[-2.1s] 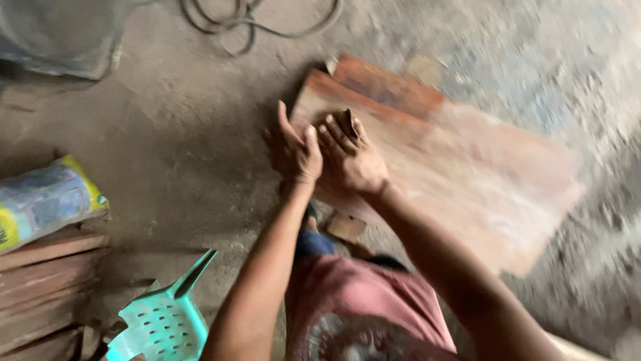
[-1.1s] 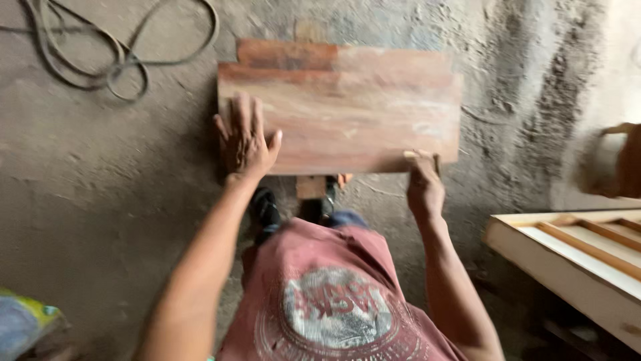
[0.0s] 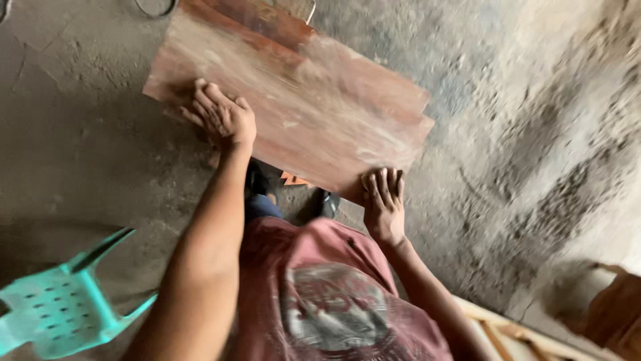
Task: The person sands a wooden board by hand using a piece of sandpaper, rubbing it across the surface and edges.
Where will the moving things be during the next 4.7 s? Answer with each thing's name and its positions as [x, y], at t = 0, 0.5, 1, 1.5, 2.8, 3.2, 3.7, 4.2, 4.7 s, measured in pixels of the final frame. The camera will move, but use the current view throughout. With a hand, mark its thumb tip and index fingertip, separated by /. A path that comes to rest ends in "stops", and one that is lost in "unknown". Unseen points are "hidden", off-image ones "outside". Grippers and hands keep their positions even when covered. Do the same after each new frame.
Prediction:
folded piece of sandpaper: [384, 182] [390, 177] [385, 152] [344, 139] [278, 98] [274, 94] [266, 87] [246, 73] [215, 57]
left hand: [236, 99]/[210, 84] [236, 84]/[196, 68] [230, 87]/[196, 71] [231, 87]/[197, 71] [231, 89]/[193, 81] [226, 85]/[188, 76] [227, 88]/[189, 81] [222, 91]/[189, 79] [225, 115]/[199, 92]
right hand: [368, 189]/[367, 172] [375, 187]/[366, 167] [369, 167]/[368, 153] [337, 158]/[328, 139] [275, 121]/[262, 101] [264, 121]/[252, 99] [256, 111]/[246, 89] [246, 106]/[230, 84] [206, 85]/[190, 65]

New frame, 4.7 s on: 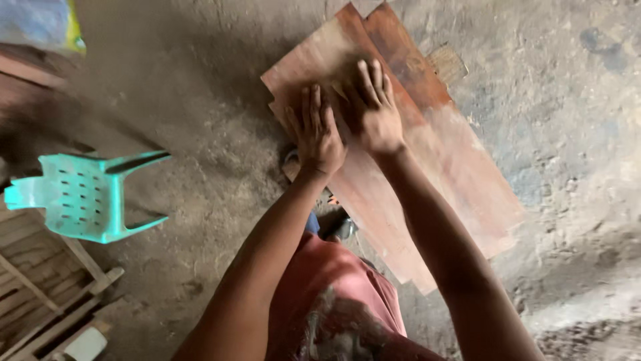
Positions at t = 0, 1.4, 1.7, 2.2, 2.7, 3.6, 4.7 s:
folded piece of sandpaper: [367, 82] [434, 176] [402, 163] [413, 210] [423, 220] [419, 189] [406, 185]
left hand: [333, 127]/[325, 96] [338, 110]/[327, 82] [345, 110]/[334, 82] [344, 109]/[331, 80] [343, 112]/[330, 82] [340, 113]/[326, 84] [337, 113]/[322, 84]
right hand: [342, 101]/[339, 75] [395, 183]/[397, 154] [370, 187]/[375, 158] [399, 226]/[402, 199] [398, 230]/[407, 210] [397, 211]/[404, 182] [388, 204]/[389, 178]

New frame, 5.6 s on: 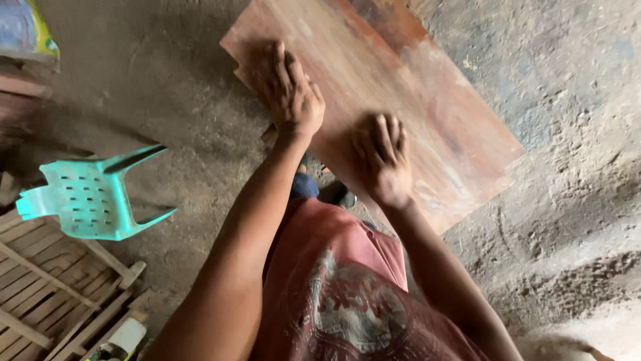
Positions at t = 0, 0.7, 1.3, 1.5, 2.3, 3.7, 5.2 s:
folded piece of sandpaper: [380, 134] [382, 152] [359, 111] [393, 141] [386, 240] [370, 212] [440, 169]
left hand: [309, 82]/[287, 53] [310, 83]/[287, 52] [310, 82]/[288, 52] [310, 79]/[288, 49] [348, 173]/[361, 135] [257, 82]/[284, 69] [357, 90]/[386, 52]
right hand: [360, 156]/[356, 134] [356, 166]/[354, 137] [328, 144]/[337, 111] [384, 166]/[378, 133] [373, 245]/[382, 231] [363, 218]/[369, 207] [447, 168]/[457, 178]

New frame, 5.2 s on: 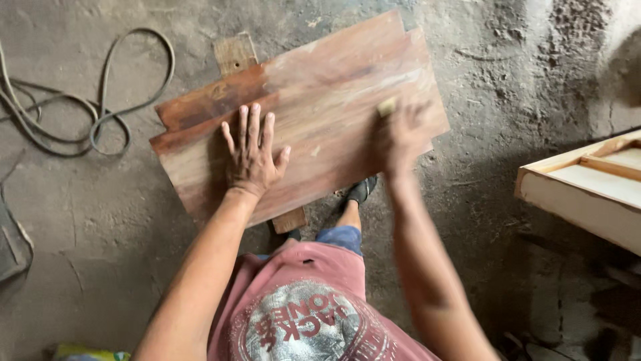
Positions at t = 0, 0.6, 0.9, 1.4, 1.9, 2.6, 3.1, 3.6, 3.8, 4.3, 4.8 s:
folded piece of sandpaper: [397, 109] [376, 115] [360, 108] [399, 74] [336, 111] [327, 109] [382, 80] [380, 84] [347, 106] [393, 89] [275, 86]
left hand: [287, 149]/[269, 113] [284, 149]/[266, 114] [281, 149]/[262, 113] [281, 149]/[262, 112] [280, 150]/[261, 114] [279, 150]/[261, 114] [278, 151]/[258, 115] [273, 150]/[259, 118] stops
right hand: [399, 105]/[415, 97] [377, 128]/[380, 100] [374, 125]/[367, 98] [384, 79]/[391, 66] [360, 120]/[349, 92] [336, 121]/[340, 100] [368, 109]/[359, 83] [370, 101]/[379, 81] [360, 116]/[359, 93] [377, 109]/[377, 87] [298, 101]/[292, 79]

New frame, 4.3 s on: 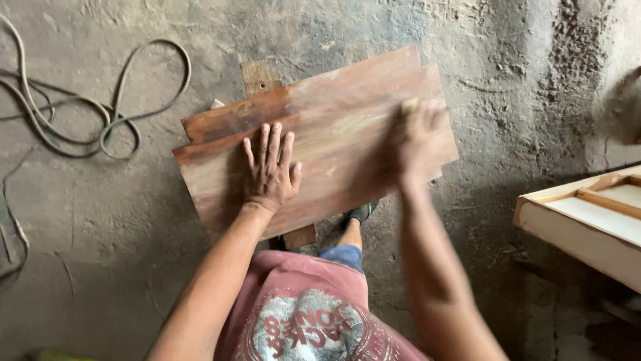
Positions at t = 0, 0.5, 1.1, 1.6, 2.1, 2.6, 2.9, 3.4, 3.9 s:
folded piece of sandpaper: [418, 108] [302, 102] [374, 62] [301, 91] [304, 86] [383, 58] [315, 89] [398, 62] [379, 62]
left hand: [299, 165]/[290, 132] [296, 163]/[285, 130] [296, 166]/[278, 132] [298, 162]/[280, 129] [292, 162]/[277, 129] [294, 163]/[275, 128] [294, 165]/[276, 130] stops
right hand: [400, 127]/[401, 106] [323, 117]/[319, 95] [355, 78]/[354, 54] [311, 118]/[296, 93] [322, 104]/[309, 83] [377, 78]/[377, 52] [347, 107]/[344, 84] [378, 80]/[382, 57] [373, 78]/[382, 58]

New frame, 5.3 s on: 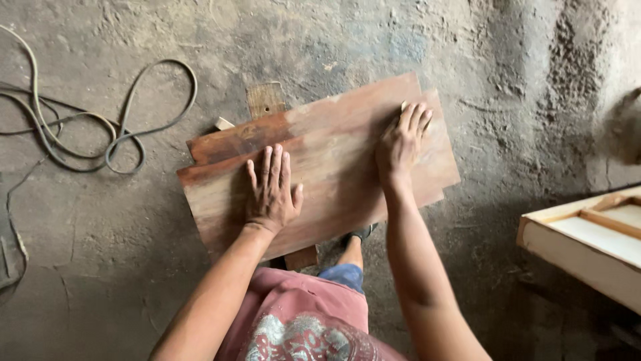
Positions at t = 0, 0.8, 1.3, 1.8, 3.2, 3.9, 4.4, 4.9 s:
folded piece of sandpaper: [414, 113] [303, 114] [345, 100] [395, 76] [346, 162] [410, 155] [364, 180] [345, 218]
right hand: [399, 118]/[412, 104] [337, 130]/[332, 100] [354, 123]/[344, 91] [382, 100]/[378, 70] [379, 157]/[388, 133] [407, 167]/[423, 143] [373, 193]/[375, 169] [356, 236]/[347, 217]

